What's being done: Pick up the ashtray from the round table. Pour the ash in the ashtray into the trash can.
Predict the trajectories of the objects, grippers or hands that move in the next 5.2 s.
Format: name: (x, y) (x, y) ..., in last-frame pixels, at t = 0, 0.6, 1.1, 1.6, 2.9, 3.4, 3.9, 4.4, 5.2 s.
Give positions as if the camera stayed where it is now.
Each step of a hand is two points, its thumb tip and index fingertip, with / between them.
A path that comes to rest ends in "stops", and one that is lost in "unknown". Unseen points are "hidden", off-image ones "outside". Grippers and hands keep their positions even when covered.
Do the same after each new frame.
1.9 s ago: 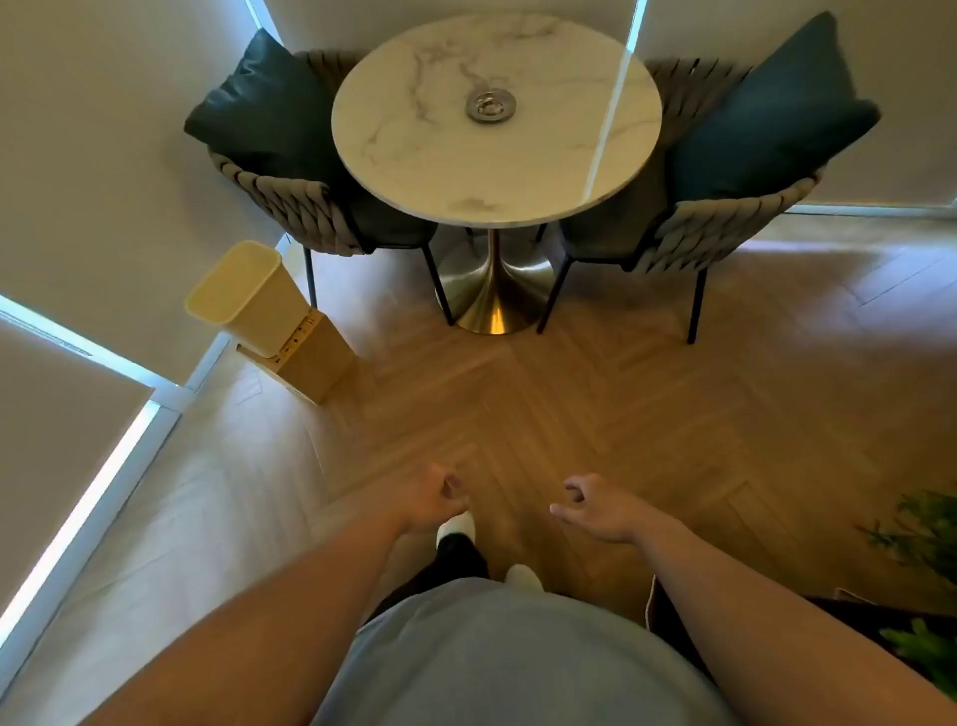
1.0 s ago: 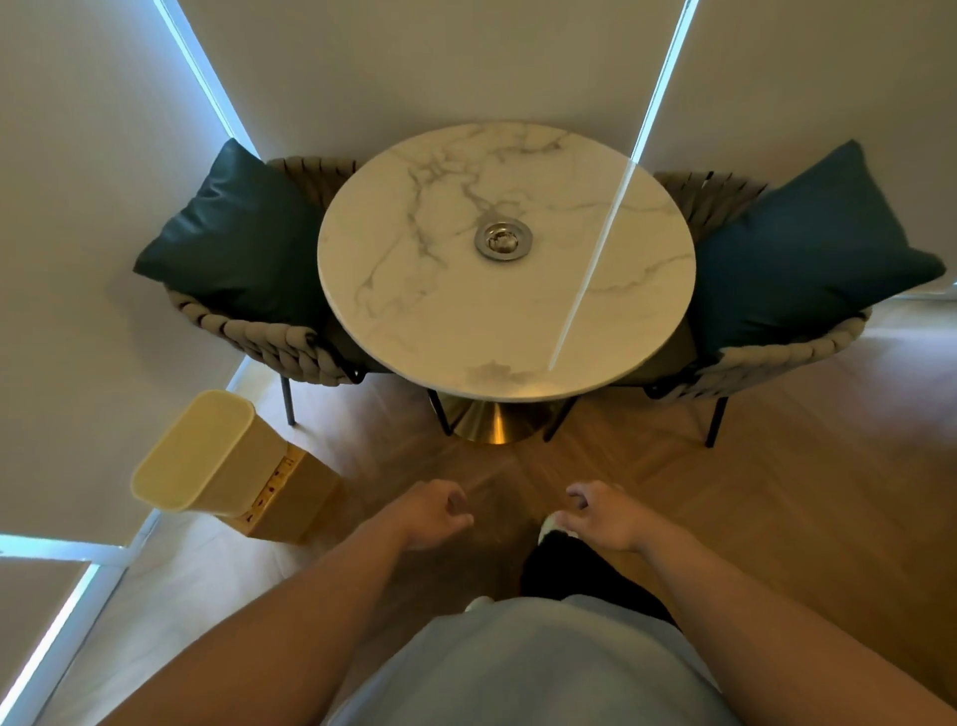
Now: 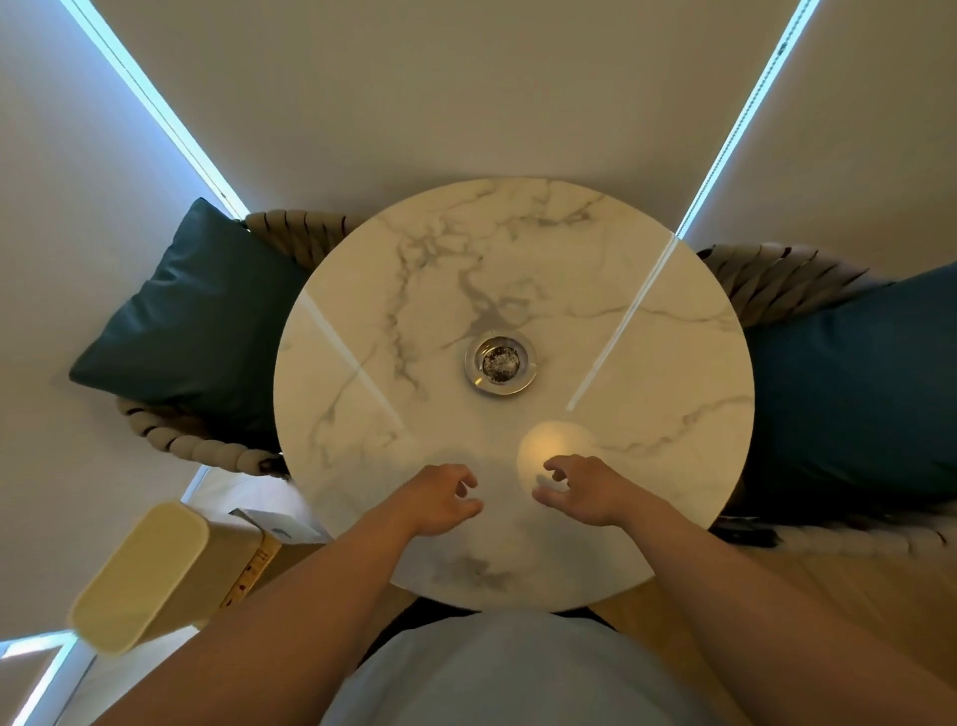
round metal ashtray: (501, 364) (501, 364) (501, 364) (501, 361) (488, 341) (462, 338) (434, 367) (404, 482) (181, 717)
left hand: (483, 501)/(474, 482) (464, 401)/(460, 374) (481, 395)/(464, 337) (486, 398)/(477, 332) (476, 388)/(465, 294) (439, 394)/(437, 296) (405, 427)/(410, 322) (406, 564)/(360, 437) outside/(93, 707)
right hand: (532, 491)/(547, 463) (509, 413)/(534, 389) (512, 392)/(535, 351) (504, 397)/(532, 337) (489, 392)/(527, 300) (457, 392)/(505, 294) (425, 426)/(486, 323) (424, 554)/(448, 410) outside/(181, 609)

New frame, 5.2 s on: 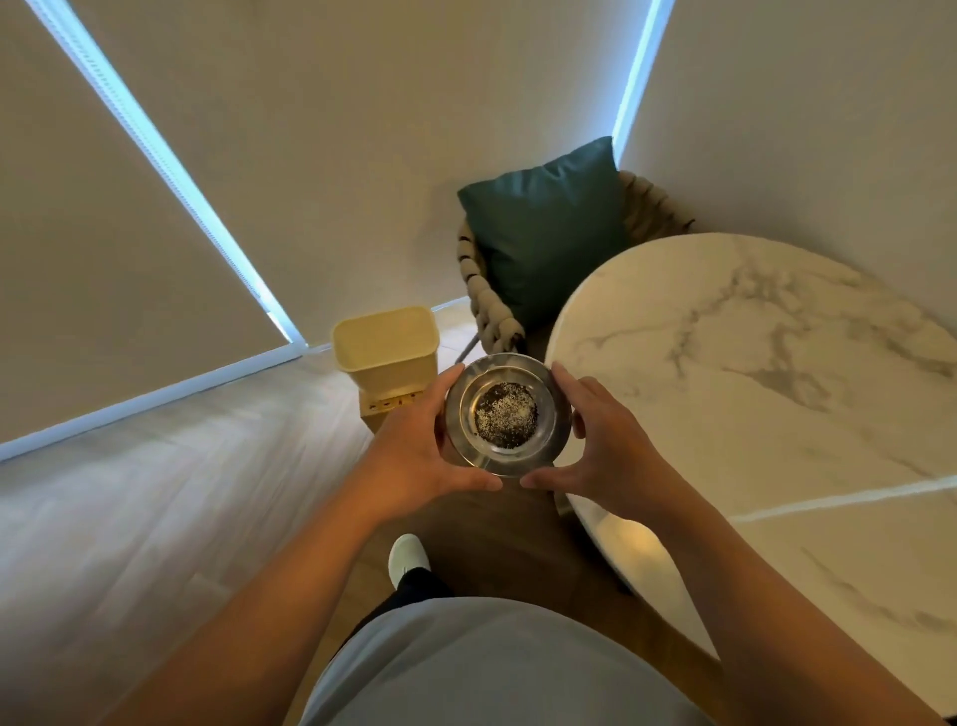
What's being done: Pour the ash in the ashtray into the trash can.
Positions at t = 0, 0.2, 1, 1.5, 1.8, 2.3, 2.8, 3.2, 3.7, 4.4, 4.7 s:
round metal ashtray: (507, 415) (404, 369) (298, 299) (319, 261) (351, 242) (360, 231) (350, 256) (374, 315) (383, 329) stops
left hand: (507, 487)/(476, 364) (405, 432)/(373, 329) (295, 344)/(270, 260) (321, 296)/(293, 227) (356, 276)/(324, 216) (365, 261)/(336, 208) (353, 284)/(331, 239) (374, 329)/(356, 295) (378, 351)/(362, 312) (363, 372)/(343, 313) (363, 373)/(343, 313)
right hand: (518, 479)/(551, 357) (415, 425)/(438, 317) (304, 345)/(339, 257) (332, 302)/(349, 227) (368, 280)/(374, 209) (374, 264)/(379, 204) (364, 261)/(370, 232) (401, 314)/(401, 314) (405, 326)/(405, 321) stops

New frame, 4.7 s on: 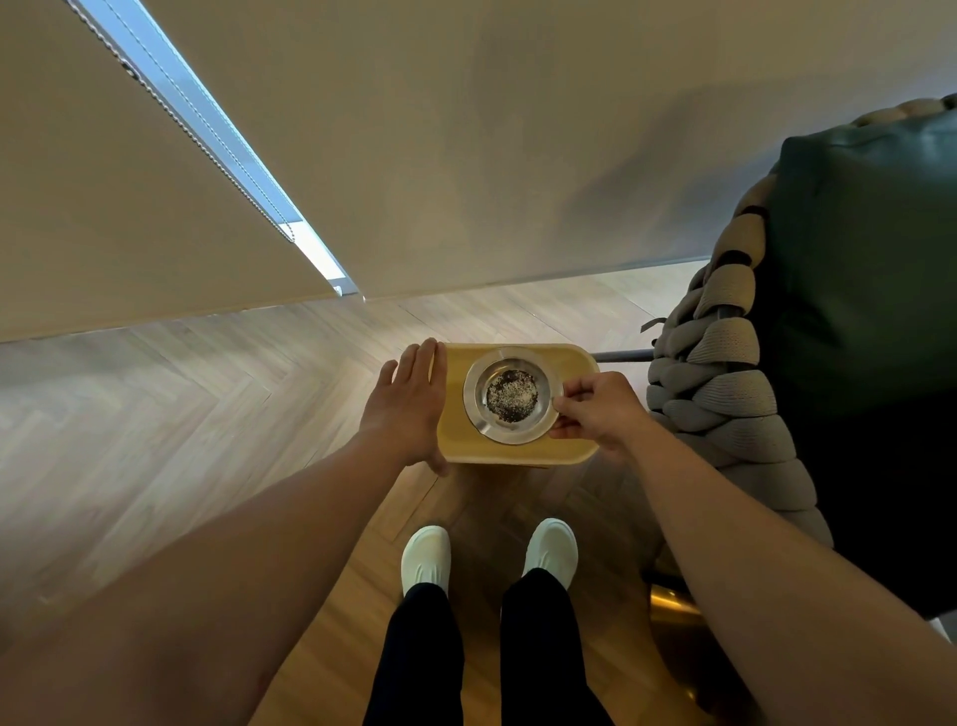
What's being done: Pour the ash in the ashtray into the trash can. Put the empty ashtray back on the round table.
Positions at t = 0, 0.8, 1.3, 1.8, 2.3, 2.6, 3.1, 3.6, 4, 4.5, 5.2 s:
round metal ashtray: (513, 395) (508, 400) (516, 396) (534, 385) (516, 398) (510, 408) (506, 403) (504, 405) (503, 414) (497, 507) (646, 715)
left hand: (454, 472)/(440, 341) (456, 468)/(442, 341) (455, 470)/(442, 342) (455, 470)/(450, 347) (499, 446)/(480, 351) (489, 464)/(476, 366) (488, 459)/(476, 363) (490, 472)/(477, 362) (485, 510)/(459, 355) (463, 643)/(436, 387) outside/(627, 560)
right hand: (554, 406)/(556, 400) (547, 440)/(546, 415) (556, 416)/(556, 420) (573, 401)/(567, 400) (562, 408)/(559, 401) (554, 414)/(553, 380) (508, 468)/(549, 355) (513, 476)/(546, 355) (506, 514)/(546, 370) (501, 674)/(566, 431) outside/(801, 622)

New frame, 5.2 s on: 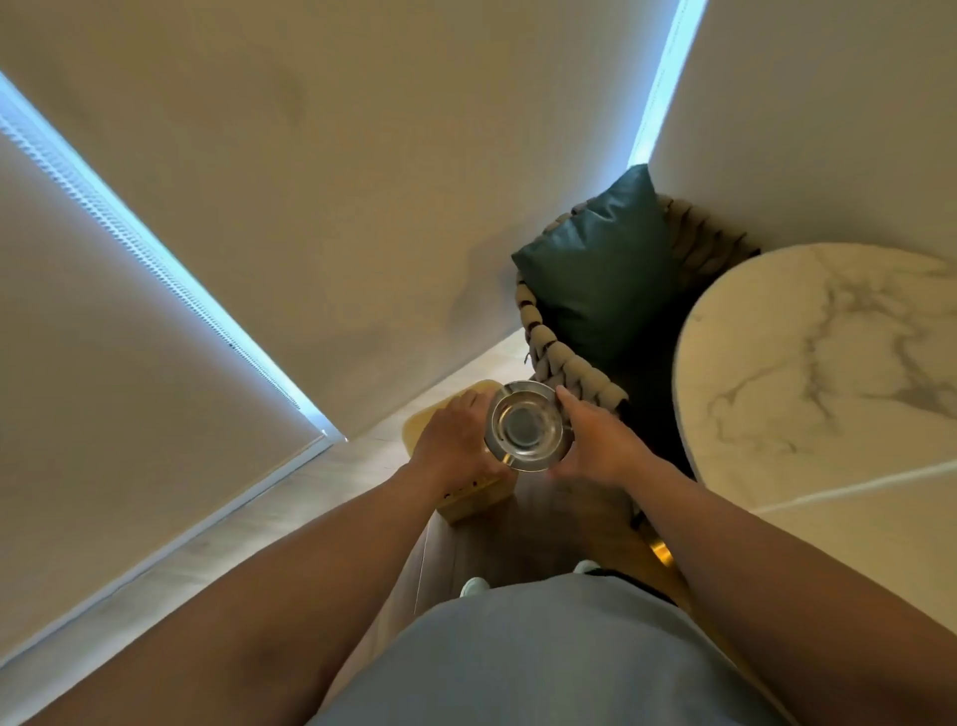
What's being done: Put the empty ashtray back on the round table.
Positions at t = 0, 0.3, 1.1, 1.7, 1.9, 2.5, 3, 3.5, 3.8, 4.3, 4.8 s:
round metal ashtray: (528, 425) (599, 467) outside (909, 614) (909, 546) (950, 458) (947, 449) stops
left hand: (524, 469)/(501, 388) (594, 515)/(582, 430) outside/(866, 670) (892, 656)/(911, 560) (883, 581)/(915, 499) (926, 479)/(936, 425) (921, 470)/(929, 413) (940, 469)/(927, 404) (939, 474)/(910, 412) (937, 478)/(913, 415) (902, 460)/(941, 413)
right hand: (537, 476)/(553, 382) (602, 524)/(642, 426) outside/(921, 706) (890, 670)/outside (890, 597)/outside (936, 496)/outside (945, 490)/outside (938, 473)/outside (942, 484)/outside (948, 486)/outside (930, 474)/outside

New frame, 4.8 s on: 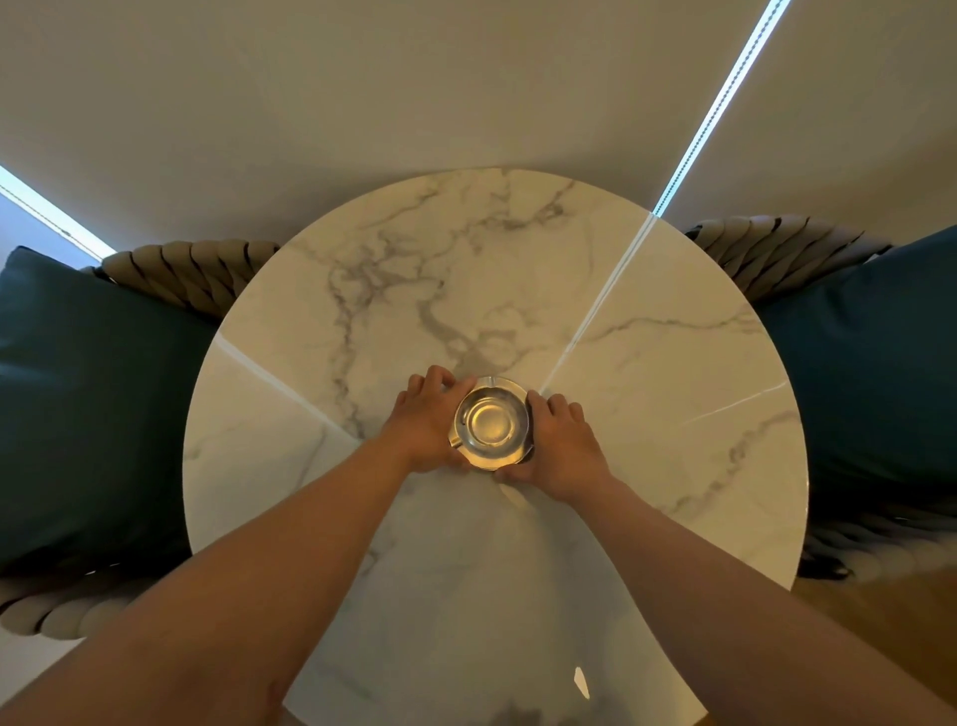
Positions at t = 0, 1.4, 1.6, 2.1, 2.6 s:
left hand: (470, 469)/(477, 380) (506, 470)/(450, 398) (504, 469)/(452, 392) (510, 468)/(456, 394) (510, 475)/(449, 381)
right hand: (492, 476)/(530, 398) (516, 461)/(513, 382) (516, 457)/(516, 382) (520, 457)/(520, 379) (537, 454)/(530, 365)

